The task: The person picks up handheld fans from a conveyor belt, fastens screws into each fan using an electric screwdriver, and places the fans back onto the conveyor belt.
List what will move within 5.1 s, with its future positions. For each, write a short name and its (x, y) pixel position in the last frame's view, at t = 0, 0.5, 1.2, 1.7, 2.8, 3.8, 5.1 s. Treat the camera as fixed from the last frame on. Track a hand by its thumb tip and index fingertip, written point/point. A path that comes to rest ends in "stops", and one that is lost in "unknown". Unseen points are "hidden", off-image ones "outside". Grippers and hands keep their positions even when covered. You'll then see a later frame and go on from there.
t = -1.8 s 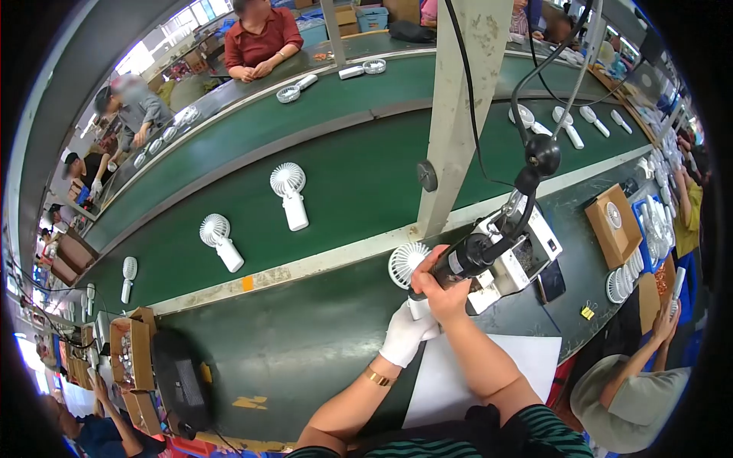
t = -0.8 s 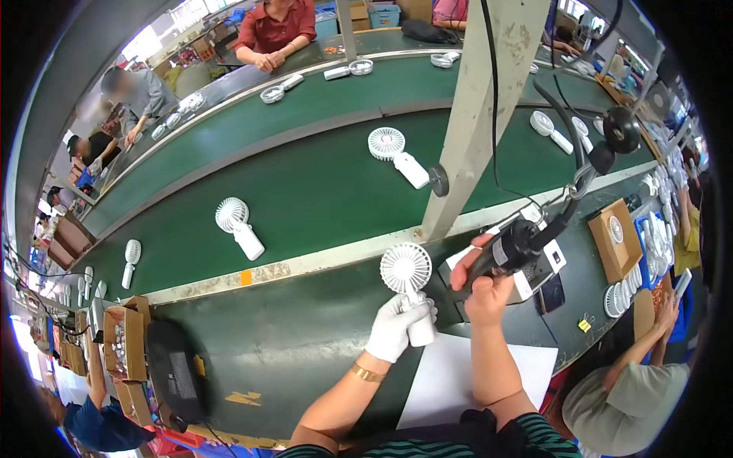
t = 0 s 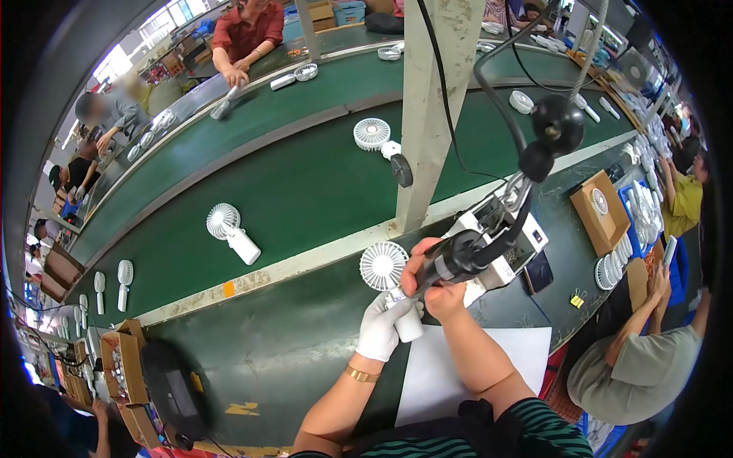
black electric screwdriver: (456, 259) (397, 300) (465, 236) (444, 250) (423, 225) (427, 271) (444, 247)
white handheld fan: (392, 286) (382, 283) (400, 285) (391, 278) (350, 237) (376, 135) (376, 135)
white handheld fan: (231, 231) (231, 231) (231, 231) (231, 231) (231, 231) (361, 290) (408, 282)
left hand: (406, 301)/(407, 292) (394, 295)/(400, 288) (425, 311)/(418, 296) (420, 309)/(417, 299) (341, 255)/(342, 247) (397, 304)/(397, 296) (420, 315)/(417, 305)
right hand: (425, 300)/(416, 247) (379, 325)/(382, 273) (441, 271)/(434, 235) (407, 282)/(406, 259) (415, 269)/(432, 232) (408, 305)/(391, 268) (405, 279)/(409, 248)

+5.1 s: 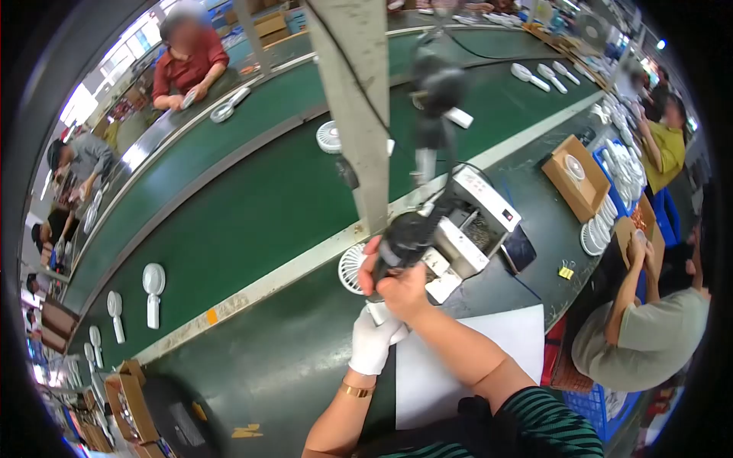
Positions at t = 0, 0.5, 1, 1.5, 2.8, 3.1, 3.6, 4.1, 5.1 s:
black electric screwdriver: (402, 244) (366, 265) (379, 221) (399, 221) (410, 232) (444, 231) (429, 224) (419, 233) (427, 222)
white handheld fan: (366, 286) (395, 271) (333, 134) stops
white handheld fan: (153, 291) (153, 291) (153, 291) (153, 291) (162, 273) (180, 266) (346, 299) (349, 295) (358, 284)
left hand: (397, 314)/(393, 305) (395, 314)/(385, 300) (356, 278)/(335, 249) (375, 297)/(363, 275) (186, 271)/(175, 274) (230, 263)/(226, 261) (380, 301)/(380, 293) (381, 300)/(379, 294) (401, 311)/(388, 292)
right hand: (366, 283)/(367, 250) (350, 302)/(355, 264) (372, 263)/(387, 213) (365, 259)/(381, 223) (374, 257)/(382, 218) (396, 255)/(417, 203) (382, 259)/(396, 223) (370, 268)/(382, 232) (380, 255)/(396, 224)

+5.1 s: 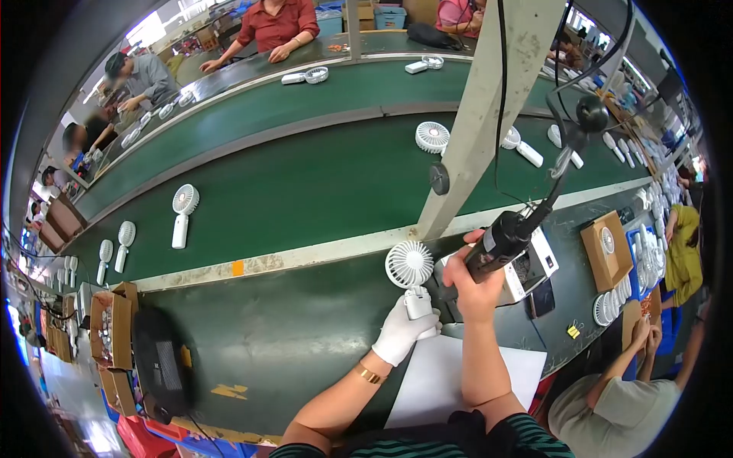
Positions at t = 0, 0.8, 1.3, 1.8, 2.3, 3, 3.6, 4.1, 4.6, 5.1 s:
black electric screwdriver: (497, 246) (473, 262) (510, 255) (496, 248) (498, 252) (493, 260) (463, 240) (467, 242) (486, 251) (486, 255)
white handheld fan: (413, 282) (414, 280) (367, 197) (484, 168) stops
white handheld fan: (124, 244) (124, 244) (124, 244) (124, 244) (124, 244) (141, 230) (236, 224) (453, 302) (413, 292) (412, 290)
left hand: (435, 318)/(427, 298) (431, 314)/(426, 304) (381, 243)/(342, 211) (390, 294)/(382, 269) (211, 234)/(192, 221) (151, 247)/(143, 247) (224, 219)/(227, 216) (425, 313)/(427, 297) (418, 307)/(420, 300) (418, 307)/(422, 297)
right hand: (449, 262)/(469, 239) (424, 271)/(439, 250) (470, 257)/(491, 232) (459, 258)/(479, 228) (461, 257)/(485, 226) (484, 262)/(500, 253) (448, 275)/(474, 232) (443, 271)/(462, 242) (450, 268)/(457, 239) (436, 281)/(451, 247)

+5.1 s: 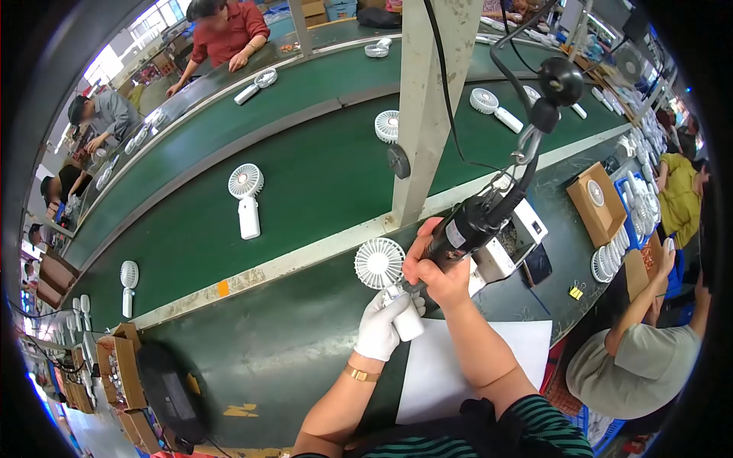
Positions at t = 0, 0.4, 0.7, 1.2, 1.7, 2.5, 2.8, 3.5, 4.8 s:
black electric screwdriver: (462, 232) (386, 289) (485, 259) (467, 231) (442, 242) (433, 239) (427, 240) (413, 241) (481, 226)
white handheld fan: (387, 284) (382, 281) (399, 284) (395, 276) (393, 275) (272, 200) (299, 184) (355, 154) (355, 154)
white handheld fan: (128, 285) (128, 285) (128, 285) (128, 285) (128, 285) (128, 285) (128, 285) (128, 285) (359, 264)
left hand: (404, 297)/(408, 286) (390, 291)/(400, 281) (410, 302)/(408, 289) (425, 307)/(421, 296) (423, 309)/(420, 299) (302, 219)/(269, 202) unknown
right hand: (412, 270)/(422, 231) (371, 315)/(373, 267) (418, 272)/(440, 238) (410, 260)/(426, 228) (393, 270)/(404, 240) (427, 266)/(451, 216) unknown

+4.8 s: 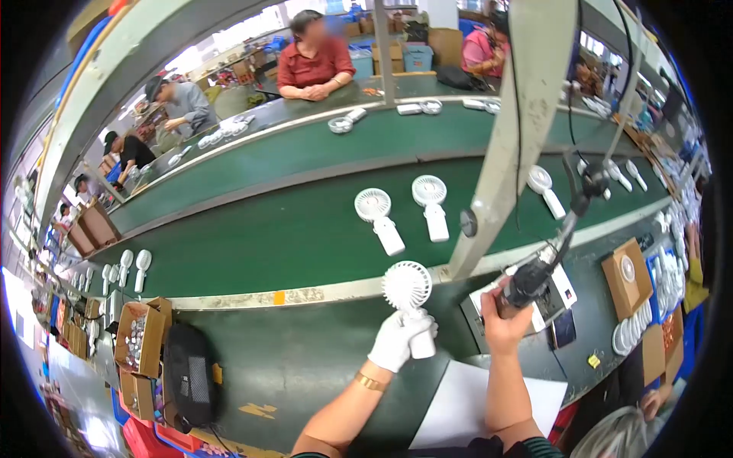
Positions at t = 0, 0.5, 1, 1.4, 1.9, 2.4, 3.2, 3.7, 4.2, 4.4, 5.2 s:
black electric screwdriver: (525, 285) (520, 288) (428, 331) (469, 316) (492, 282) (507, 291) (493, 304) (434, 302) hidden hidden hidden
white handheld fan: (412, 305) (454, 309) (473, 307) (500, 347) (476, 309) (450, 309) (343, 267) (300, 211) stops
left hand: (425, 321)/(425, 314) (449, 333)/(450, 328) (444, 330)/(446, 317) (458, 333)/(459, 318) (464, 349)/(461, 331) (464, 346)/(462, 339) (399, 301)/(378, 272) (398, 297)/(388, 274) (388, 291)/(387, 275) stops
right hand: (484, 296)/(502, 278) (480, 300)/(493, 273) (429, 342)/(436, 306) (462, 328)/(486, 289) (462, 305)/(478, 281) (461, 306)/(478, 279) (476, 302)/(485, 282) (438, 288)/(453, 274) (440, 286)/(454, 271) (440, 284)/(446, 277) (463, 299)/(474, 289)

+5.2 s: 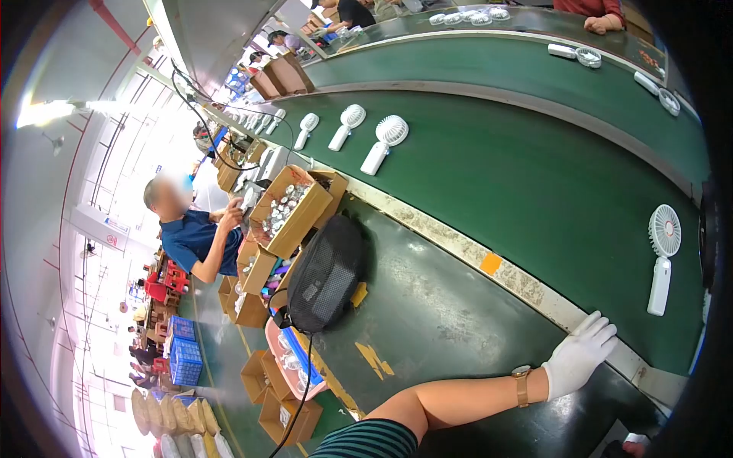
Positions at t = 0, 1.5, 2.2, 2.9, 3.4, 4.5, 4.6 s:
left hand: (596, 357)/(611, 340) (601, 370)/(611, 361) (602, 368)/(611, 360) (602, 373)/(608, 368) (601, 371)/(603, 367) (612, 403)/(628, 383) (615, 404)/(631, 383)

